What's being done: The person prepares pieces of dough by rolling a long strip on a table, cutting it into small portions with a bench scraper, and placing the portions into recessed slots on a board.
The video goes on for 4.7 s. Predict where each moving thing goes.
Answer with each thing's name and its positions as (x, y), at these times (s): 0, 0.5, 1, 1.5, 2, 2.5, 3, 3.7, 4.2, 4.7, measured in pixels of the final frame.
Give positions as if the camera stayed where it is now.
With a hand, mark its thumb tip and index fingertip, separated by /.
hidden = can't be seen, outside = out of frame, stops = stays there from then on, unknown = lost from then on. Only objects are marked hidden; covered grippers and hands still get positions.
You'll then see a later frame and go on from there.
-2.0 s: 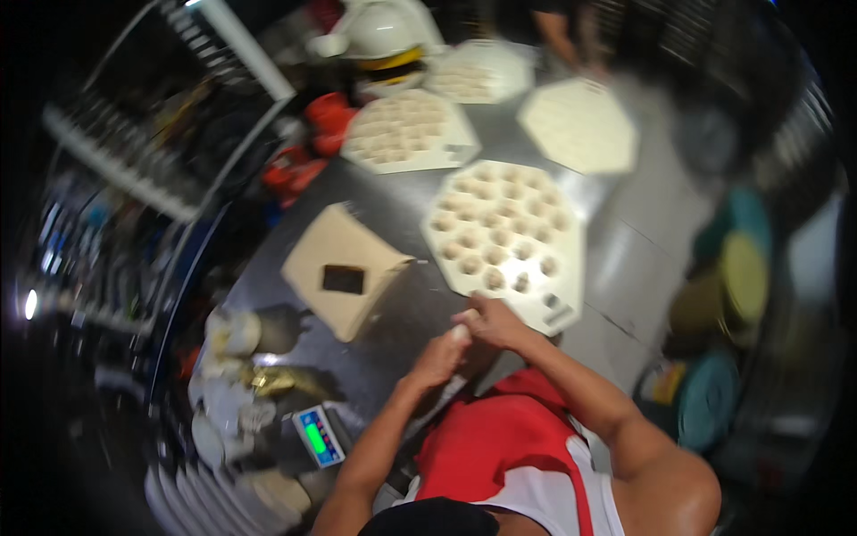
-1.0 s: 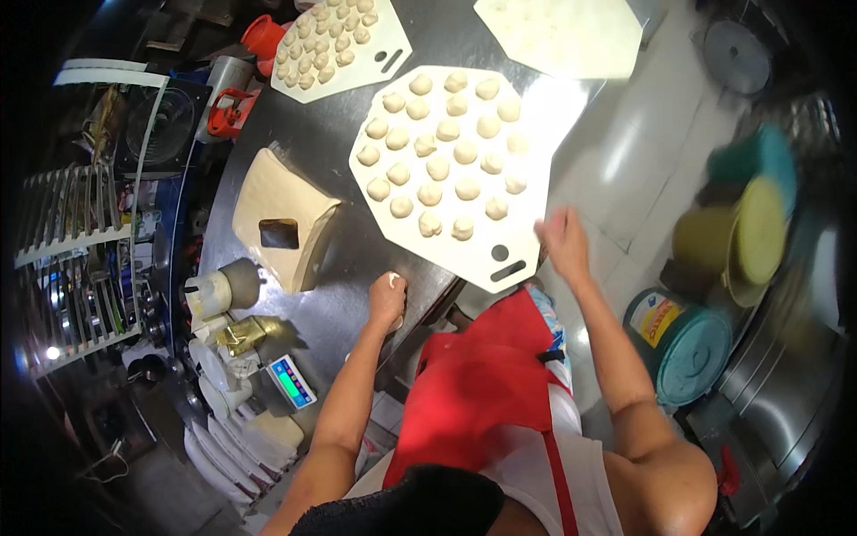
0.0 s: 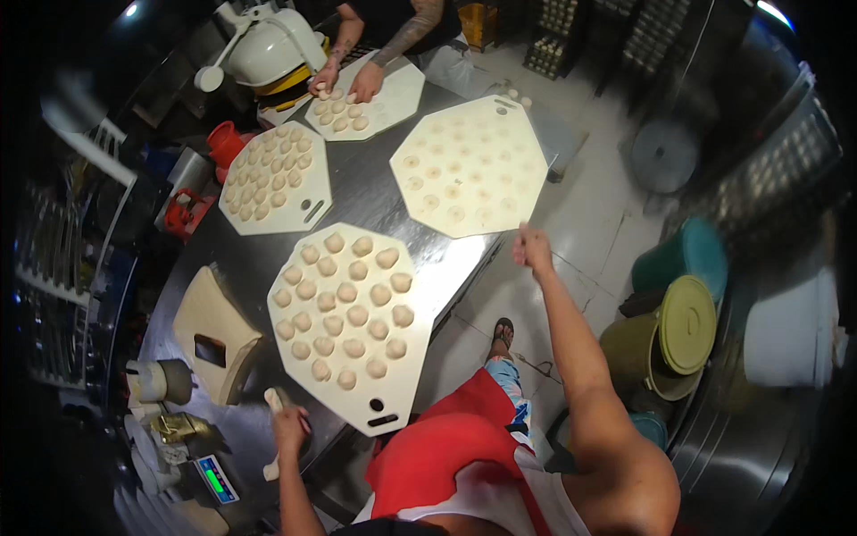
white octagonal dough board: (348, 322) (353, 332) (432, 261) (484, 175) stops
white octagonal dough board: (469, 166) (522, 236) (652, 314) (628, 298) (517, 291) (384, 349) (390, 321) (366, 317) stops
long dough strip: (279, 429) (285, 435) (285, 435) (285, 435) (285, 435) (285, 435) (284, 429) (283, 402) (292, 422) (299, 433)
small dough ball: (403, 316) (406, 320) (490, 236) (531, 163) hidden hidden hidden hidden hidden hidden
left hand: (296, 405)/(304, 413) (351, 423)/(353, 419) (442, 339)/(441, 331) (488, 247)/(499, 246) (408, 403)/(424, 413) (321, 414)/(352, 408) (301, 397)/(280, 389) (276, 386)/(282, 372) (308, 409)/(311, 396) (324, 429)/(324, 418)
right hand: (516, 227)/(517, 237) (560, 289)/(548, 284) (688, 372)/(683, 347) (683, 344)/(670, 315) (580, 279)/(560, 259) (461, 378)/(454, 369) (431, 384)/(422, 381) (358, 285)/(353, 273) (348, 275)/(348, 270) (353, 266)/(353, 265)

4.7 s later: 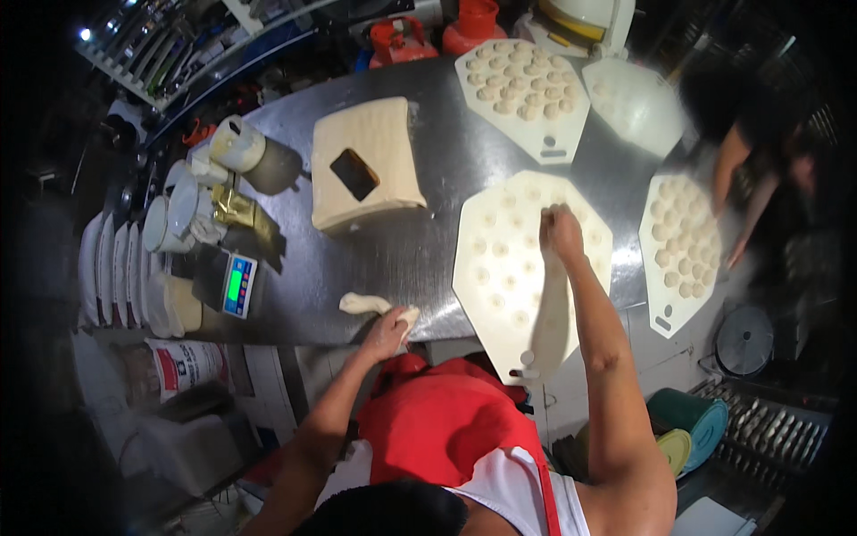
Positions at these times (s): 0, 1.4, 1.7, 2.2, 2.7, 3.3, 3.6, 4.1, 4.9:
long dough strip: (379, 308) (426, 283) (404, 279) (391, 324) (392, 284) (416, 277) (435, 274) (460, 274) (464, 268)
small dough ball: hidden hidden hidden hidden hidden (473, 249) (477, 255) (507, 195) (507, 193)
left hand: (405, 321)/(407, 309) (445, 261)/(433, 263) (425, 272)/(430, 260) (411, 316)/(417, 279) (441, 285)/(444, 237) (466, 268)/(459, 266) (483, 263)/(481, 258) (467, 271)/(466, 242) (489, 246)/(484, 243)
right hand: (547, 217)/(547, 216) outside outside (553, 383)/(570, 386) (490, 320)/(508, 305) (455, 251)/(473, 252) (460, 257)/(466, 255) (501, 199)/(505, 193) (493, 237)/(496, 228)

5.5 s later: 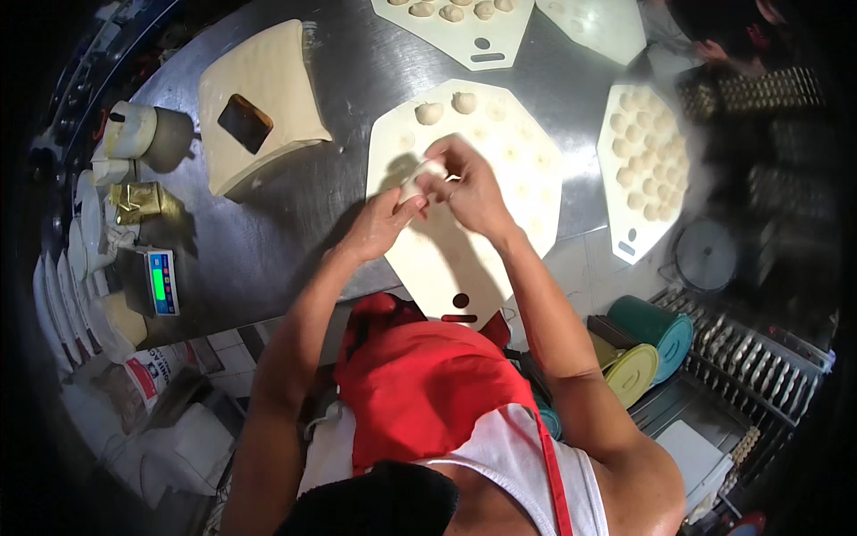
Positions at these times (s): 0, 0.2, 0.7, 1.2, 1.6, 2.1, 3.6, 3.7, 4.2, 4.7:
long dough strip: (412, 190) (418, 207) (427, 201) (445, 193) (410, 216) (422, 203) (410, 236) (402, 236) (426, 222) (443, 191)
small dough ball: hidden (444, 188) (508, 114) (500, 113) stops
small dough ball: hidden hidden hidden hidden (432, 224) (473, 141) (480, 132) stops
small dough ball: hidden hidden hidden hidden hidden hidden hidden hidden (445, 213) (521, 149)
left hand: (416, 200)/(417, 195) (433, 204)/(427, 200) (431, 177)/(433, 155) (449, 204)/(439, 192) (441, 201)/(430, 191) (429, 209)/(423, 177) (417, 222)/(411, 197) (414, 221)/(411, 201) (434, 231)/(426, 223) (445, 199)/(437, 183)
right hand: (423, 176)/(428, 169) (427, 181)/(444, 182) (502, 119)/(502, 112) (448, 183)/(455, 181) (416, 209)/(429, 212) (469, 155)/(478, 144) (448, 169)/(449, 160) (415, 210)/(416, 196) (423, 198)/(439, 200) (502, 153)/(503, 156)

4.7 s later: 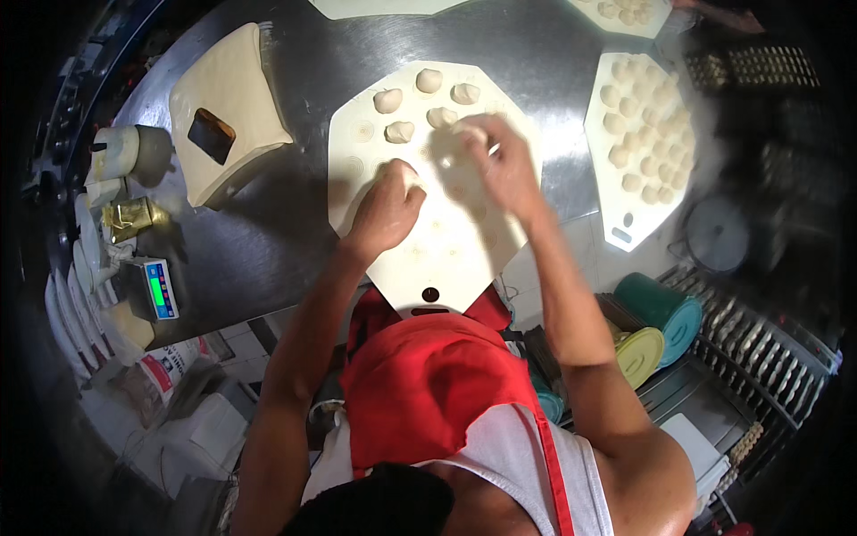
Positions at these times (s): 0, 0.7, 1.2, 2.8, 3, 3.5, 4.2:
white octagonal dough board: (434, 182) (434, 182) (434, 182) (357, 273) (356, 265) (381, 236) (446, 153)
white octagonal dough board: (386, 5) (386, 5) (386, 5) (432, 34) (451, 101) (504, 170) (351, 179)
long dough strip: (406, 181) (384, 211) (349, 223) hidden hidden hidden hidden
small dough ball: (388, 100) (388, 100) (388, 100) (301, 201) (297, 206) (306, 179) (380, 40)
small dough ball: (428, 80) (428, 80) (428, 80) (335, 178) (329, 179) (341, 142) (419, 20)
small dough ball: (465, 92) (465, 92) (465, 92) (368, 190) (362, 188) (380, 145) (456, 28)
small dough ball: (442, 118) (442, 118) (442, 118) (346, 216) (341, 214) (360, 174) (436, 53)
small dough ball: (399, 131) (399, 131) (399, 131) (314, 234) (307, 230) (323, 200) (396, 69)
small dough ball: (473, 134) (486, 115) (486, 115) (407, 205) (400, 203) (423, 155) (496, 47)
small dough ball: hidden hidden (370, 225) (387, 235) (380, 232) (405, 181) (477, 64)
left hand: (408, 190)/(400, 173) (388, 228)/(397, 221) (381, 198)/(378, 184) (309, 367)/(325, 361) (312, 356)/(329, 346) (351, 315)/(360, 308) (342, 202)/(339, 202)
right hand: (458, 139)/(463, 141) (383, 202)/(404, 199) (355, 210)/(371, 205) (440, 102)/(440, 68) (464, 164)/(461, 130) (546, 181)/(568, 164) (537, 143)/(550, 129)

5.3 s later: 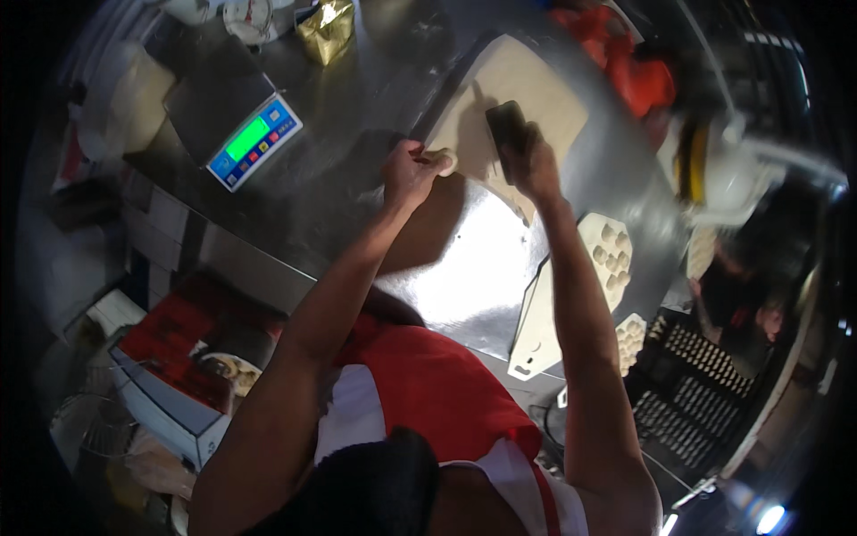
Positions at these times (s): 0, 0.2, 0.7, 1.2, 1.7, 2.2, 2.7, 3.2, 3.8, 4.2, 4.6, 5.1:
dark bench scraper: (508, 134) (470, 137) (451, 156) (557, 216) (505, 130) stops
long dough strip: hidden hidden (470, 181) (486, 177) (460, 201) (451, 214) (430, 274) (440, 255) (434, 278) (477, 265) (536, 286) (533, 293)
left hand: (441, 158)/(415, 145) (449, 146)/(430, 144) (436, 153)/(424, 151) (452, 166)/(437, 164) (393, 200)/(385, 181) (446, 219)/(458, 192) (408, 284)/(429, 261) (432, 238)/(442, 202) (465, 307)/(484, 280) (500, 251)/(485, 250) (552, 276)/(541, 265) (556, 294)/(545, 282)
right hand: (499, 141)/(511, 133) (486, 148)/(472, 106) (466, 158)/(438, 139) (560, 231)/(557, 200) (532, 205)/(523, 193) (470, 235)/(489, 204) (446, 297)/(457, 268) (464, 253)/(499, 233) (600, 274)/(608, 269) (614, 235)/(614, 229) (565, 281)/(566, 265) (581, 277)/(574, 287)

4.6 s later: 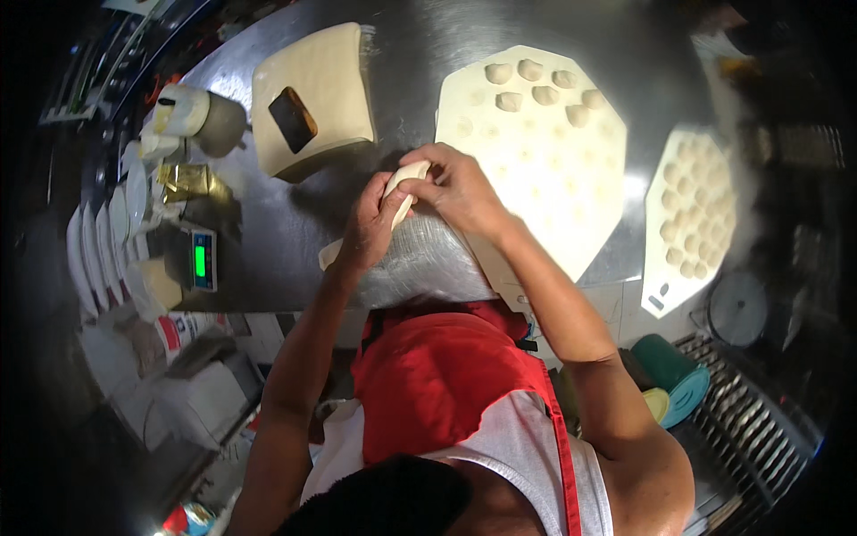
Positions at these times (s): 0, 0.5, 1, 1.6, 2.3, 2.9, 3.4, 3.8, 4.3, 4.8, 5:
long dough strip: (391, 209) (384, 220) (398, 212) (401, 195) (404, 216) (396, 210) (408, 223) (401, 219) (426, 208) (415, 214) (413, 211)
small dough ball: hidden (414, 171) (479, 108) (474, 94) stops
small dough ball: hidden hidden hidden (419, 163) (460, 139) (462, 125) stops
small dough ball: hidden hidden hidden hidden hidden (409, 199) (474, 158) (491, 133) stops
small dough ball: hidden hidden hidden hidden hidden hidden hidden hidden (451, 177) (532, 118) (526, 124)
left hand: (401, 185)/(407, 181) (416, 200)/(410, 195) (407, 179)/(402, 160) (409, 200)/(416, 193) (413, 198)/(410, 174) (410, 215)/(413, 216) (431, 189)/(429, 170) (416, 197)/(415, 163) (435, 207)/(429, 208) (431, 176)/(440, 147) (437, 186)/(435, 151)
right hand: (415, 177)/(413, 159) (395, 164)/(423, 175) (474, 120)/(485, 103) (410, 173)/(422, 164) (457, 143)/(467, 122) (407, 186)/(425, 188) (459, 159)/(471, 149) (451, 165)/(465, 157) (419, 177)/(443, 185) (529, 127)/(537, 123) (510, 139)/(521, 137)

